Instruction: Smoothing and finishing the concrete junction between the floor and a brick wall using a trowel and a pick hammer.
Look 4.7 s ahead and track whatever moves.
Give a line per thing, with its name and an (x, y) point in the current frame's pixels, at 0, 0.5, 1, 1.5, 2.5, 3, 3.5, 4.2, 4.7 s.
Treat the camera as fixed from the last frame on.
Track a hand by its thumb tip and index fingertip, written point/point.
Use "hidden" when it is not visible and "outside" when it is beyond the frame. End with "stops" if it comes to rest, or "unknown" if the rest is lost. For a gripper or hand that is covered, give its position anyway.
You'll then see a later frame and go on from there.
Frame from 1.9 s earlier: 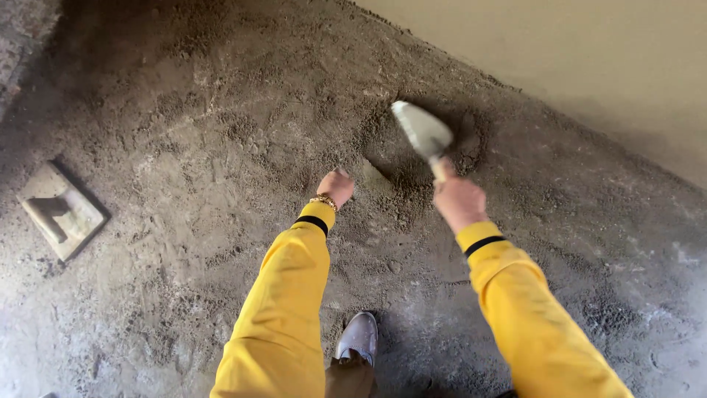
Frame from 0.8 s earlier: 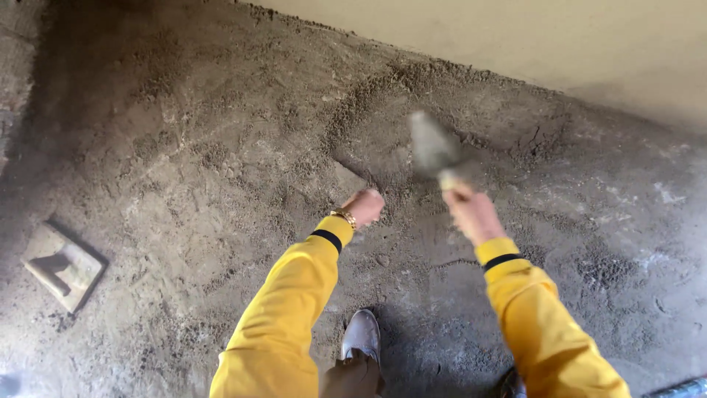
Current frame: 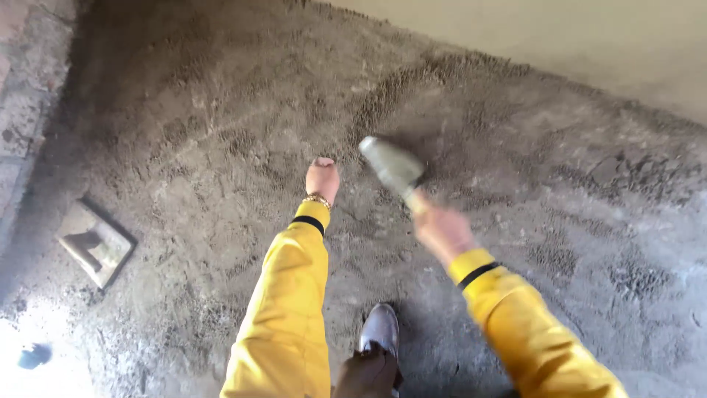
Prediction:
pointed metal trowel with pale handle: (397, 169) (379, 167) (522, 121) (497, 154) (502, 166) outside (572, 180) (469, 134) (637, 167)
left hand: (330, 171)/(338, 168) (364, 147)/(372, 148) (367, 156)/(373, 155) (438, 167)/(445, 164) (464, 190)/(467, 184) (448, 187)/(450, 181) (456, 181)/(459, 175) (440, 169)/(447, 164) (431, 165)/(439, 163)
right hand: (419, 221)/(424, 223) (399, 208)/(405, 209) (509, 169)/(520, 163) (520, 207)/(518, 195) (525, 204)/(517, 206) outside (584, 233)/(582, 236) (465, 174)/(460, 185) (635, 216)/(647, 210)

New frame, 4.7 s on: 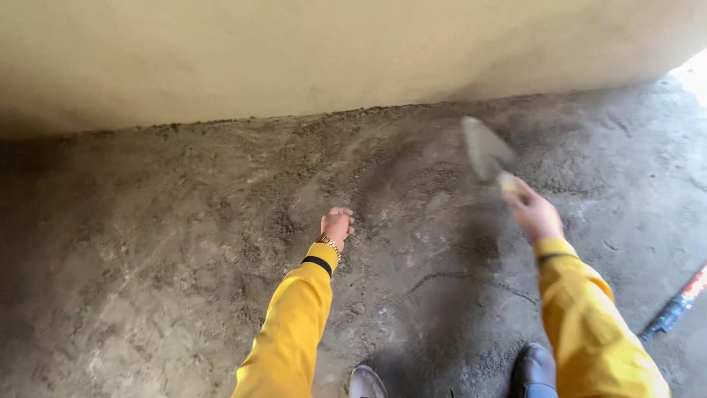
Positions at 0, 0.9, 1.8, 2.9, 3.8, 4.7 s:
pointed metal trowel with pale handle: (488, 155) (569, 189) (695, 209) (387, 182) (309, 288) (261, 272)
left hand: (345, 219)/(351, 213) (371, 215)/(374, 206) (356, 241)/(358, 231) (315, 192)/(317, 174) (257, 208)/(254, 191) (303, 215)/(303, 208)
right hand: (507, 194)/(516, 183) (563, 234)/(573, 228) (697, 222)/(666, 234) (406, 218)/(410, 216) (349, 306)/(349, 293) (332, 250)/(328, 242)

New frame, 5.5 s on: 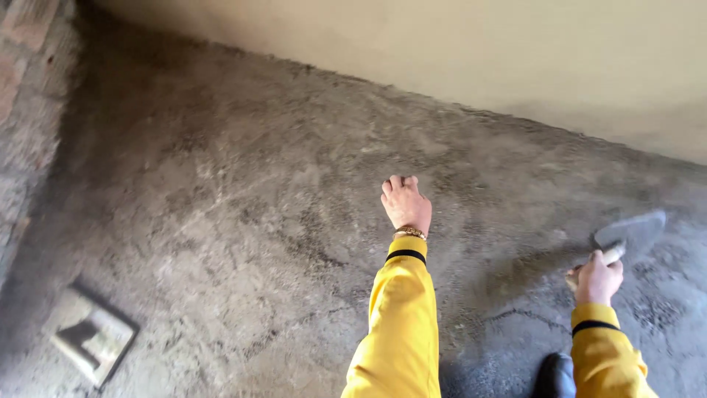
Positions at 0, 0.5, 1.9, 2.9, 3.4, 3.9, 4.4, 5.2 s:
pointed metal trowel with pale handle: (627, 238) (496, 160) (609, 272) outside outside outside (699, 261) (702, 228)
left hand: (417, 198)/(415, 185) (429, 210)/(435, 205) (481, 217)/(483, 217) (577, 254)/(586, 250) (577, 257)/(588, 256) (575, 257)/(587, 256) (570, 257)/(579, 255) (565, 259)/(578, 257)
right hand: (607, 246)/(590, 249) (501, 209)/(513, 204) (674, 333)/(664, 318) outside outside outside outside outside

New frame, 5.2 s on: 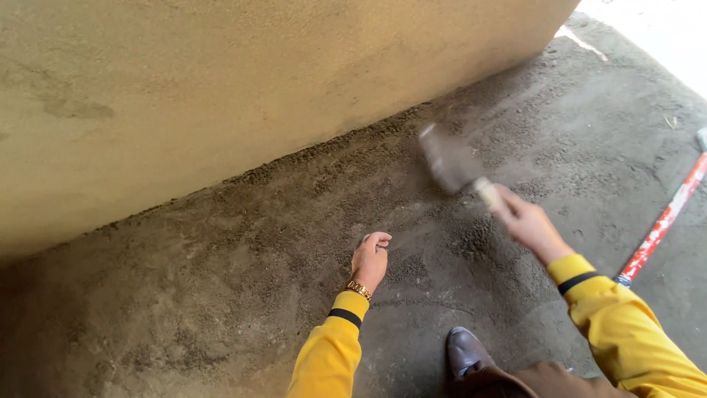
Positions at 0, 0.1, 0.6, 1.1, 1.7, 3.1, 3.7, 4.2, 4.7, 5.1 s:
pointed metal trowel with pale handle: (452, 165) (491, 138) (400, 187) (443, 160) (521, 138) (354, 191) (251, 281) (230, 321) (241, 239) (228, 226)
left hand: (379, 252)/(390, 241) (370, 256)/(382, 245) (359, 268)/(370, 255) (376, 261)/(390, 252) (378, 264)/(392, 255) (267, 283)/(277, 271) (228, 319)/(237, 307) (216, 340)/(224, 336) (220, 312)/(228, 316) (229, 311)/(235, 311)
right hand: (489, 215)/(491, 195) (497, 192)/(504, 173) (440, 221)/(438, 198) (475, 209)/(478, 191) (533, 181)/(541, 173) (390, 230)/(396, 211) (286, 285)/(290, 266) (258, 321)/(260, 303) (268, 259)/(278, 240) (253, 241)/(263, 221)

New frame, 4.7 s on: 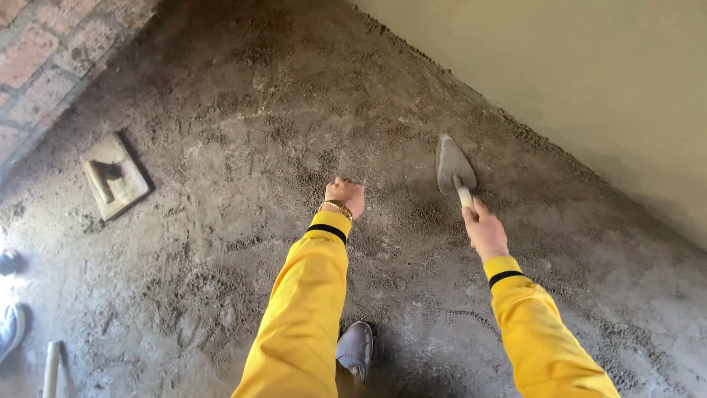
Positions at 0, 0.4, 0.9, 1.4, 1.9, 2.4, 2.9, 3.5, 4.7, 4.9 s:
pointed metal trowel with pale handle: (455, 171) (463, 153) (514, 154) (494, 167) (513, 166) (545, 203) (511, 182) (685, 281) outside (648, 286)
left hand: (360, 192)/(352, 198) (363, 198)/(360, 201) (357, 217)/(356, 218) (371, 215)/(370, 215) (402, 215)/(401, 214) (416, 223)/(419, 225) (395, 222)/(398, 220) (406, 212)/(407, 211) (550, 266)/(559, 271) (594, 311)/(609, 314)
right hand: (463, 209)/(472, 203) (474, 187)/(484, 179) (534, 189)/(544, 183) (512, 217)/(520, 211) (522, 222)/(527, 219) (551, 245)/(555, 243) (522, 227)/(529, 217) (671, 322)/(683, 322) outside (689, 349)/(688, 337)

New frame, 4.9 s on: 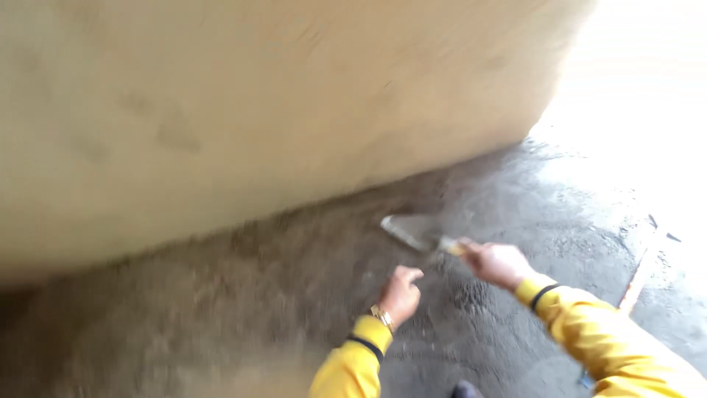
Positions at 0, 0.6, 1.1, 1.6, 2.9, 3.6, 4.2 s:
pointed metal trowel with pale handle: (420, 233) (654, 169) (498, 215) (474, 235) (471, 217) (452, 254) (599, 199)
left hand: (408, 287)/(420, 275) (467, 285)/(480, 274) (467, 291)/(480, 282) (448, 296)/(462, 288) (446, 292)/(456, 282) (457, 306)/(468, 293) (436, 310)/(446, 297)
right hand: (468, 251)/(467, 238) (656, 189)/(636, 208) (543, 242)/(543, 231) (518, 268)/(515, 254) (523, 257)/(521, 241) (493, 307)/(492, 283) (582, 239)/(583, 233)

